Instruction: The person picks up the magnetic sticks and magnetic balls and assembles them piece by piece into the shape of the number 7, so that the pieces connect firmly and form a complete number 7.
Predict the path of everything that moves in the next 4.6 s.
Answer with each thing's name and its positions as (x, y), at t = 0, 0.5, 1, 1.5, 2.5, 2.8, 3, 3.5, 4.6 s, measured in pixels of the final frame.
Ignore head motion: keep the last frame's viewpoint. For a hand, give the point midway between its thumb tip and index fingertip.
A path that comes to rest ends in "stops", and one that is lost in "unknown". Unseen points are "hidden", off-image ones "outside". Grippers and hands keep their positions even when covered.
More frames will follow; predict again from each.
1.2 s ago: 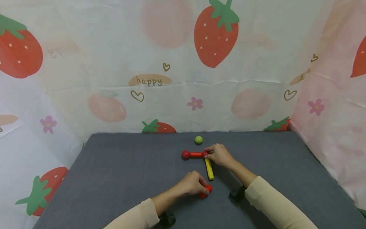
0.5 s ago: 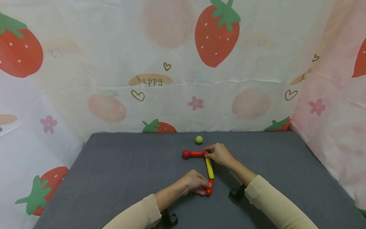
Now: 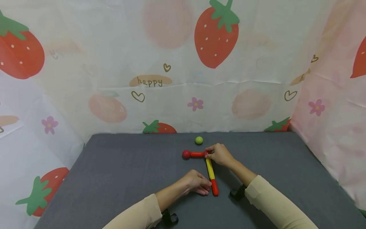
green magnetic ball: (199, 141) (199, 141) (199, 141) (199, 141) (199, 141) (200, 140) (200, 140) (198, 141) (192, 147)
left hand: (208, 180) (205, 172) (195, 154) (189, 138) (195, 135) (198, 135) (200, 138) (198, 139) (193, 143)

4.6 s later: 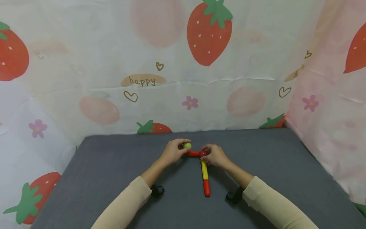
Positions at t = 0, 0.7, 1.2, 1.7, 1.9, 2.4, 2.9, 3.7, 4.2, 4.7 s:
red magnetic stick: (206, 188) (207, 186) (207, 183) stops
green magnetic ball: (188, 146) (190, 166) (196, 184) (200, 192) (201, 193) (202, 193) (201, 192) (201, 192) (204, 192) (206, 192)
left hand: (188, 143) (190, 162) (196, 179) (198, 185) (198, 184) (200, 184) (200, 186) (201, 188) stops

